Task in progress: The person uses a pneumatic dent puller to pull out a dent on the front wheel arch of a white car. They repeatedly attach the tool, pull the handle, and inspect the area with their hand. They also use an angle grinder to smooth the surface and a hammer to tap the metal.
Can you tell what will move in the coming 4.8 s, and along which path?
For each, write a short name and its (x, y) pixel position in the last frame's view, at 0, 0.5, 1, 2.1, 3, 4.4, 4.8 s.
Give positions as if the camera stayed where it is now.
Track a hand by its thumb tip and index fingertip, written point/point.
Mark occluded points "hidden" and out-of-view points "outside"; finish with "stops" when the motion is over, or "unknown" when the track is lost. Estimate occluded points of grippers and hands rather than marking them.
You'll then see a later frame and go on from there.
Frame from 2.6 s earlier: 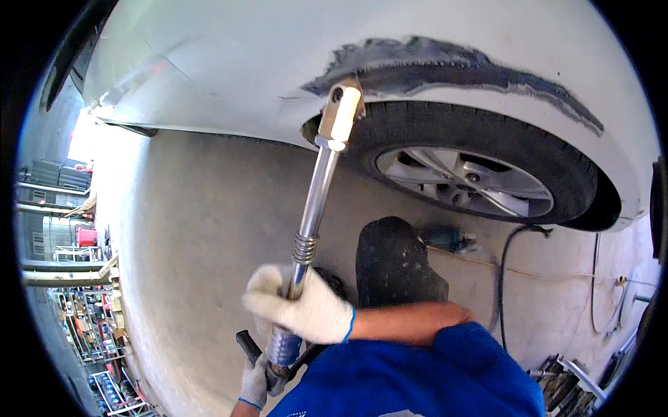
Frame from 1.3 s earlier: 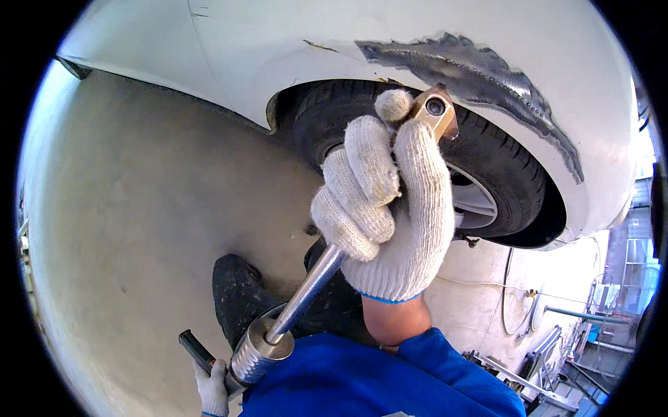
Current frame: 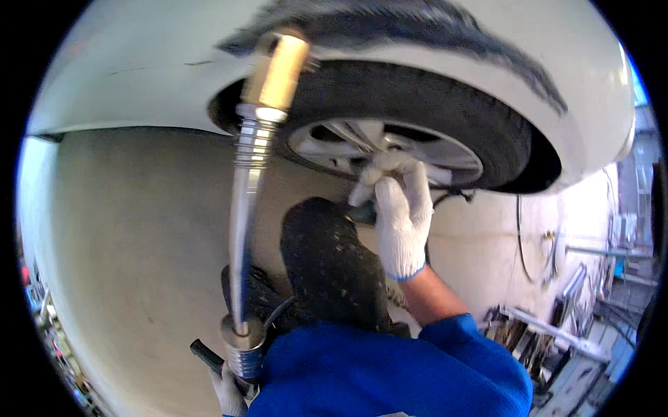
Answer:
slide-hammer dent puller with brass tip: (239, 261) (191, 274) (166, 248) (187, 250) (242, 259) (252, 266) (266, 280)
ground clamp with black cable: (455, 193) (458, 201) (546, 225) (387, 187) stops
left hand: (225, 362)/(227, 356) (201, 318)/(196, 322) (201, 311)/(206, 316) (212, 345)/(222, 347) (215, 358)/(221, 355) (224, 352)/(227, 348) (229, 351)/(227, 349)
right hand: (381, 178)/(376, 165) (466, 196)/(463, 199) (575, 224)/(569, 214) (408, 259)/(440, 220) (202, 327)/(195, 310) (287, 50)/(238, 73) (316, 91)/(266, 92)

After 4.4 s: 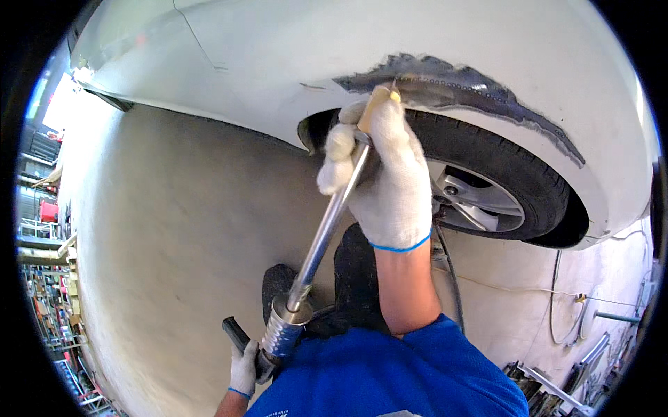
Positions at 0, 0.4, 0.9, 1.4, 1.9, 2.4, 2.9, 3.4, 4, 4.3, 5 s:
slide-hammer dent puller with brass tip: (311, 266) (324, 285) (397, 368) (371, 301) (363, 300) (369, 284) (369, 286) (335, 290) stops
ground clamp with black cable: (436, 221) (436, 221) (436, 221) (436, 221) (436, 221) (436, 221) (439, 230) (453, 245) (402, 312) (399, 315) (396, 314)
left hand: (250, 341)/(253, 339) (256, 341)/(253, 339) (273, 300)/(256, 295) (292, 267)/(269, 259) (308, 281)/(285, 267) (312, 266)/(297, 255) (307, 269)/(296, 258) (320, 272)/(315, 255) (399, 302)/(406, 285) (397, 305)/(403, 291) (392, 305)/(398, 290)
right hand: (394, 101)/(354, 107) (412, 135)/(383, 130) (569, 268)/(560, 223) (472, 254)/(464, 251) (419, 283)/(418, 284) (403, 275)/(400, 277) (440, 246)/(447, 249) (439, 250)/(439, 256) (381, 321)/(385, 317) (376, 323)/(383, 321) (375, 318)/(382, 317)

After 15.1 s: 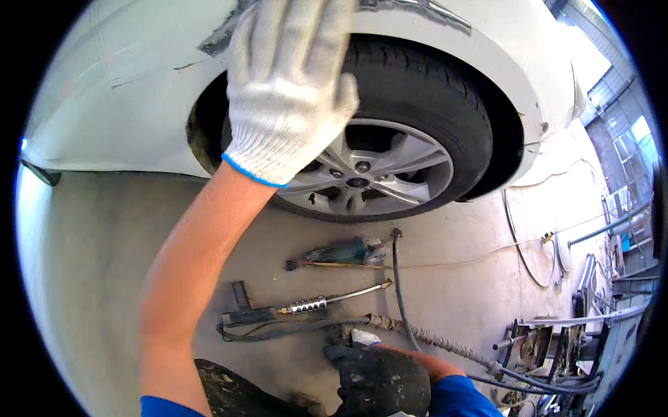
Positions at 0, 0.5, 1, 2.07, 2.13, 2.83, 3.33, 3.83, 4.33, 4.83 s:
ground clamp with black cable: (396, 241) (396, 241) (396, 241) (396, 241) (396, 241) (391, 245) (424, 248) (446, 296) (411, 295) (309, 301)
left hand: (356, 70)/outside (395, 83)/(447, 50) (265, 290)/(253, 261) (267, 328)/(255, 298) (266, 327)/(255, 297) (262, 327)/(251, 297) (260, 327)/(250, 300) (269, 325)/(258, 297) (261, 323)/(251, 296) (317, 311)/(319, 298)

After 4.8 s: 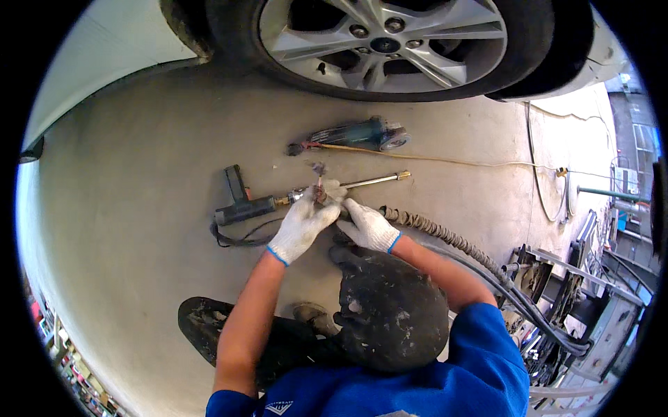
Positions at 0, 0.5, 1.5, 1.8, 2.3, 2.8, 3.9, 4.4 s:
ground clamp with black cable: (319, 190) (310, 174) stops
teal angle grinder: (357, 133) (352, 135) (410, 116) (409, 142) (426, 147) (597, 151) (595, 132) (601, 131)
left hand: (329, 204)/(330, 187) (293, 221)/(293, 216) (400, 210)/(392, 174) (381, 237)/(357, 176) (383, 242)/(369, 198) (231, 249)/(225, 232) (217, 263)/(211, 250) (217, 263)/(211, 252)
right hand: (343, 221)/(347, 205) (359, 120)/(357, 129) (390, 165)/(367, 123) (386, 152)/(377, 131) (410, 149)/(404, 134) (587, 137)/(583, 131) (596, 107)/(589, 109) (602, 105)/(595, 105)

